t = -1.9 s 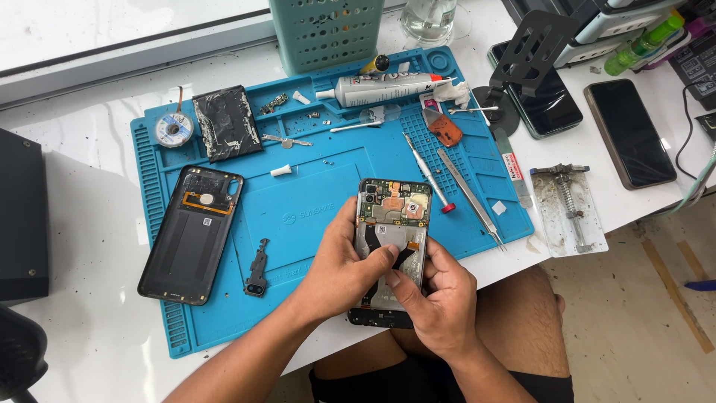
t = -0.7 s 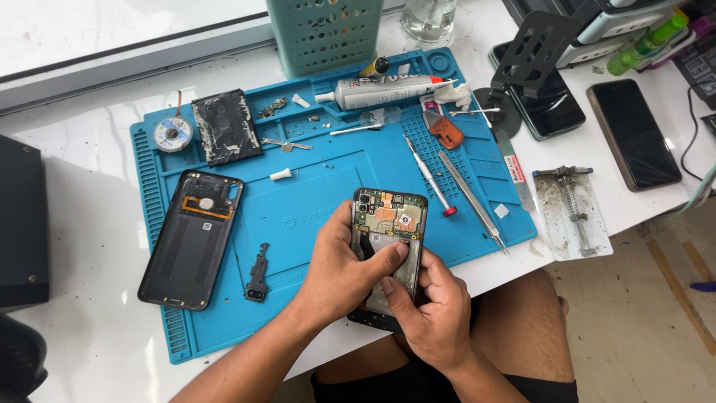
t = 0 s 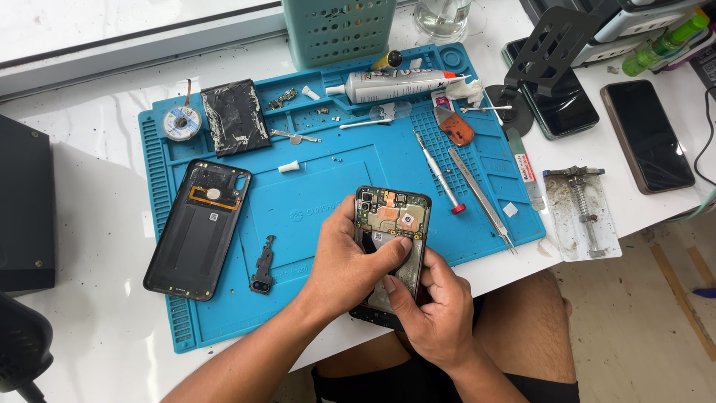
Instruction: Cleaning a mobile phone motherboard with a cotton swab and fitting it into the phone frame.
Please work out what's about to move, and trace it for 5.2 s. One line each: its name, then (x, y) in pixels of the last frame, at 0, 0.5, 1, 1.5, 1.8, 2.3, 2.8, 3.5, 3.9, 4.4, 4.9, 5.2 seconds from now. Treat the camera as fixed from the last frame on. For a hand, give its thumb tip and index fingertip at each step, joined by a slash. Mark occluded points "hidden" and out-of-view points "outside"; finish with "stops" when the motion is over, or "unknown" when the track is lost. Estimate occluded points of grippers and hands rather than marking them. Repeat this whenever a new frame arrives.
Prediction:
opened phone frame with exposed motherboard: (389, 259) (391, 259) (393, 261) (394, 263) (392, 264) (390, 269) (391, 272) (395, 275) (358, 246) (339, 225) (341, 226) (328, 217)
left hand: (406, 241)/(393, 214) (405, 238)/(395, 211) (406, 237)/(401, 214) (411, 241)/(401, 218) (412, 240)/(402, 223) (410, 242)/(400, 224) (412, 249)/(399, 229) (417, 249)/(402, 229) (357, 204)/(356, 203) (331, 185)/(331, 194) (331, 185)/(328, 196) (311, 180)/(315, 192)
right hand: (388, 280)/(402, 243) (391, 277)/(400, 247) (403, 259)/(392, 237) (413, 246)/(389, 235) (412, 251)/(390, 243) (408, 255)/(389, 251) (408, 263)/(391, 266) (423, 280)/(394, 255) (505, 241)/(451, 243) (550, 222)/(504, 220) (571, 228)/(502, 207) (534, 241)/(493, 231)

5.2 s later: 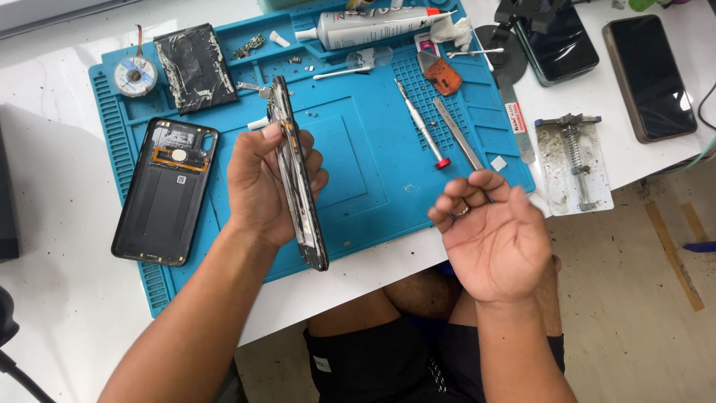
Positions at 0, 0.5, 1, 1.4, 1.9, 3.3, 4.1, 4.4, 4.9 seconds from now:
opened phone frame with exposed motherboard: (298, 174) (278, 160) (288, 166) (293, 168) (297, 173) (298, 176) stops
left hand: (275, 133)/(282, 147) (249, 123)/(265, 134) (264, 126)/(276, 140) (271, 127)/(276, 143) (276, 131)/(276, 145) (279, 133)/(283, 143) (277, 133)/(285, 146) (278, 130)/(283, 144) (278, 133)/(289, 143)
right hand: (518, 193)/(475, 183) (507, 225)/(486, 215) (526, 234)/(499, 221) (440, 268)/(442, 235) (392, 293)/(392, 248) (373, 351)/(373, 346) (478, 199)/(479, 199) (512, 176)/(507, 176) (543, 245)/(549, 233)

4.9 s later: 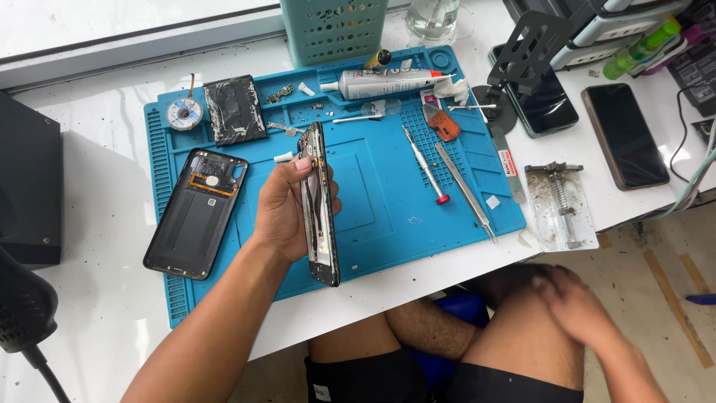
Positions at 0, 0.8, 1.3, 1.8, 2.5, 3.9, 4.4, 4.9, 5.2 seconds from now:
opened phone frame with exposed motherboard: (319, 204) (324, 206) (325, 206) (325, 207) (326, 209) (331, 212) (330, 210) (332, 213) (344, 219)
left hand: (306, 163)/(314, 172) (314, 166)/(318, 175) (314, 167)/(320, 173) (314, 168)/(317, 173) (315, 168)/(320, 173) (319, 176)/(332, 171) (321, 172)/(331, 171) (323, 176)/(332, 166) (343, 180)/(341, 171)
right hand: (539, 279)/(544, 269) (597, 258)/(483, 246) (532, 261)/(511, 268) (558, 267)/(533, 231) (528, 272)/(535, 266) unknown

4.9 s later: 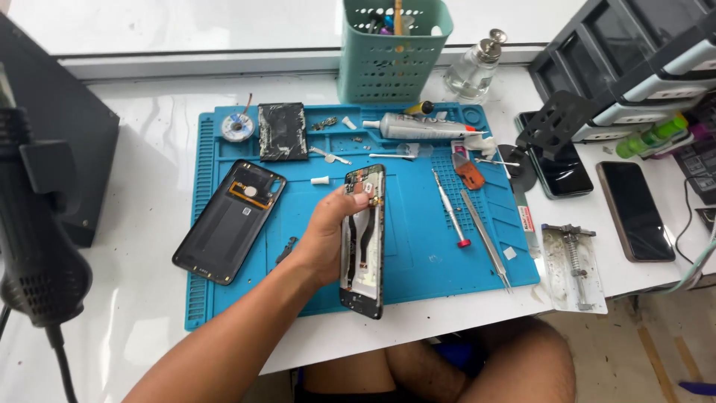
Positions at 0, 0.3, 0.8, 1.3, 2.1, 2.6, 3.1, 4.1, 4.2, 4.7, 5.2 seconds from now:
opened phone frame with exposed motherboard: (362, 241) (374, 248) (372, 249) (371, 257) (397, 258) (402, 273) stops
left hand: (361, 204)/(368, 196) (379, 212)/(377, 203) (385, 218)/(383, 203) (387, 225)/(381, 212) (395, 236)/(403, 210) (410, 247)/(427, 244) (403, 243)/(426, 243) (403, 240)/(422, 245) (404, 241)/(421, 249) (404, 240)/(421, 252) (400, 240)/(413, 250)

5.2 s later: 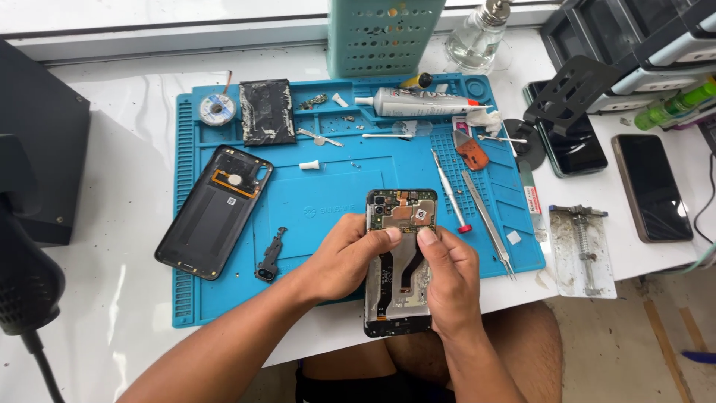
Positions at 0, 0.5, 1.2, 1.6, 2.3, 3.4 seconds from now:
left hand: (396, 231)/(410, 240) (398, 237)/(382, 260) (400, 241)/(399, 259) (396, 239)/(402, 256) (396, 245)/(391, 261) (398, 246)/(394, 264)
right hand: (421, 232)/(399, 223) (424, 236)/(416, 258) (422, 237)/(398, 243) (425, 238)/(411, 261) (423, 239)/(398, 234) (432, 248)/(403, 240)

